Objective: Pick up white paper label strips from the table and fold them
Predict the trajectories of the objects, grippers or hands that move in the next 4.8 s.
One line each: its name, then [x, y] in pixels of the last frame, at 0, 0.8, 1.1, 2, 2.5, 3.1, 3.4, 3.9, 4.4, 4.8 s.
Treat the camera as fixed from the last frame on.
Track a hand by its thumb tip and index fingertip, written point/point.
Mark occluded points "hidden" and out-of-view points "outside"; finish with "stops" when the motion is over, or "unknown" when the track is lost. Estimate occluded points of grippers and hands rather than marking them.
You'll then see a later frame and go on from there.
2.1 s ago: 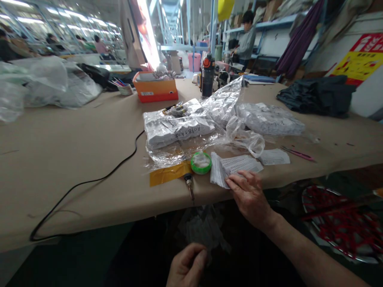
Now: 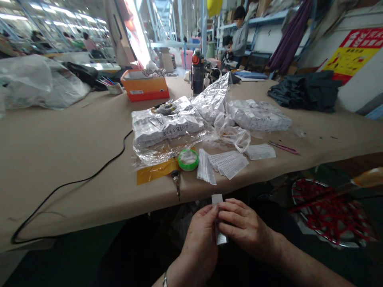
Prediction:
white paper label strip: [219, 219] [216, 226] [218, 231] hidden hidden hidden hidden hidden hidden hidden
white paper label strip: hidden [265, 164] [244, 195] [203, 238] [206, 262] [209, 284] [209, 286] outside outside outside
left hand: [224, 207]/[224, 207] [222, 213]/[218, 212] [222, 216]/[223, 215] [205, 221]/[208, 221] [212, 237]/[219, 246] [217, 264]/[225, 274] [221, 264]/[226, 284] [217, 281]/outside [218, 280]/outside [214, 273]/outside
right hand: [224, 228]/[217, 228] [267, 170]/[263, 166] [249, 197]/[244, 197] [210, 246]/[203, 247] [208, 238]/[212, 233] [225, 282]/[202, 259] [218, 280]/[201, 263] [214, 284]/[202, 253] [213, 285]/[201, 262] [208, 279]/[198, 254]

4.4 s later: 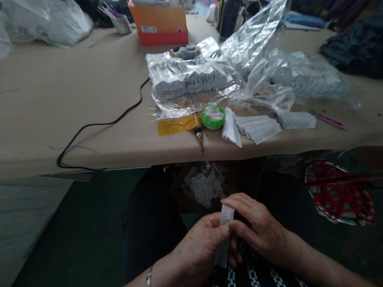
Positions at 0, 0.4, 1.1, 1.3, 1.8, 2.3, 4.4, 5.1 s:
pink-handled thread snips: [327, 120] [327, 120] [327, 120] [327, 120] [327, 120] [327, 120] [313, 126] [214, 155]
white paper label strip: [224, 235] [221, 231] [215, 222] [211, 213] [204, 170] [203, 166] hidden hidden
left hand: [239, 221]/[240, 235] [236, 216]/[236, 228] [223, 204]/[227, 214] [220, 198]/[225, 211] [202, 166]/[205, 169] [200, 162]/[204, 165] [185, 125]/[202, 120] [192, 126]/[203, 121]
right hand: [232, 224]/[221, 206] [227, 219]/[218, 200] [218, 198]/[221, 200] [214, 192]/[218, 195] [208, 165]/[211, 169] [209, 160]/[208, 163] [294, 147]/[289, 135] [227, 154]/[217, 153]

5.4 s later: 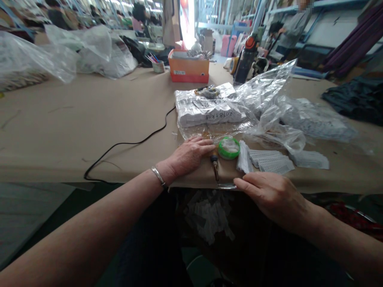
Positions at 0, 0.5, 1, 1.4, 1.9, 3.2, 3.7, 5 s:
pink-handled thread snips: [232, 187] [230, 188] [229, 186] [228, 188] [225, 195] [217, 198] [234, 192] [227, 183]
right hand: [246, 189]/[235, 186] [243, 193]/[233, 190] [231, 189]/[229, 195] [230, 192]/[229, 198] [225, 195]/[224, 203] [217, 197]/[213, 201] [230, 199]/[225, 195] [241, 187]/[231, 186]

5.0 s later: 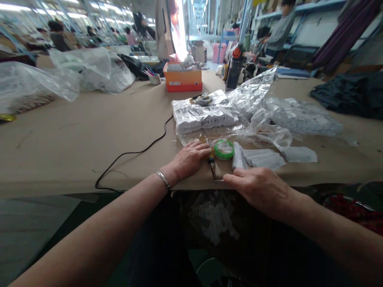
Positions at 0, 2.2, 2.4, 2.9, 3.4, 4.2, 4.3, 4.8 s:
pink-handled thread snips: [223, 180] [329, 151] stops
white paper label strip: hidden [247, 165] [249, 172] [249, 196] [244, 210] hidden hidden hidden
white paper label strip: hidden hidden hidden hidden [272, 168] [245, 210] [245, 210] [243, 213]
left hand: [207, 156]/[216, 152] [231, 237]/[234, 240] [237, 230]/[240, 237] [249, 189]/[255, 193] [250, 201]/[249, 202] stops
right hand: [237, 183]/[229, 183] [251, 179]/[247, 169] [254, 176]/[247, 172] [259, 209]/[252, 210] [275, 177]/[268, 170] [251, 221]/[244, 221] [252, 221]/[245, 222] [286, 172]/[294, 156]

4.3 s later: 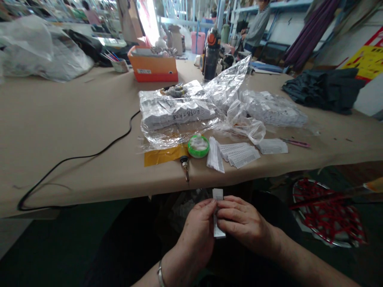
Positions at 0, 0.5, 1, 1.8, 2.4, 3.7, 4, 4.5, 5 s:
white paper label strip: [218, 213] [218, 215] [215, 220] hidden hidden hidden hidden hidden hidden
white paper label strip: hidden hidden [275, 154] [203, 221] [206, 231] [206, 244] [205, 245] [200, 246] [194, 231]
left hand: [223, 202]/[222, 200] [226, 201]/[223, 201] [223, 205]/[220, 206] [207, 207]/[207, 209] [208, 211]/[215, 216] [213, 226]/[219, 236] [212, 226]/[218, 234] [209, 222]/[212, 229] [200, 212]/[203, 215]
right hand: [225, 223]/[218, 227] [259, 167]/[266, 150] [282, 163]/[277, 162] [212, 234]/[204, 235] [223, 216]/[218, 203] [210, 226]/[203, 212] [210, 227]/[201, 215] [205, 225]/[199, 208] [199, 212]/[197, 202]

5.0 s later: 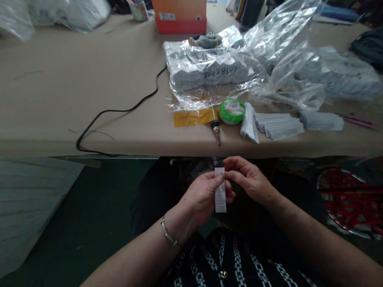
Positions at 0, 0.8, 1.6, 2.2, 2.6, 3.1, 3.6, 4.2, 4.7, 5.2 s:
white paper label strip: [220, 190] [220, 186] [221, 187] [219, 162] [219, 160] [219, 156] hidden hidden hidden hidden
white paper label strip: hidden hidden hidden hidden hidden hidden [254, 130] [243, 169] [239, 180] hidden
white paper label strip: hidden hidden hidden hidden hidden hidden hidden hidden [285, 135] [247, 181]
left hand: [228, 174]/[230, 178] [223, 172]/[226, 174] [228, 175]/[231, 186] [217, 158]/[220, 160] [217, 156]/[220, 158] [215, 152]/[219, 155] [212, 170]/[213, 161] [252, 158]/[254, 161] [253, 167]/[248, 171] [253, 165]/[255, 168]
right hand: [227, 175]/[224, 166] [218, 211]/[228, 171] [222, 171]/[225, 176] [222, 156]/[223, 160] [223, 154]/[223, 158] [223, 153]/[222, 156] [258, 145]/[254, 134] [259, 184]/[248, 181] [287, 144]/[280, 140] [250, 193]/[244, 194]

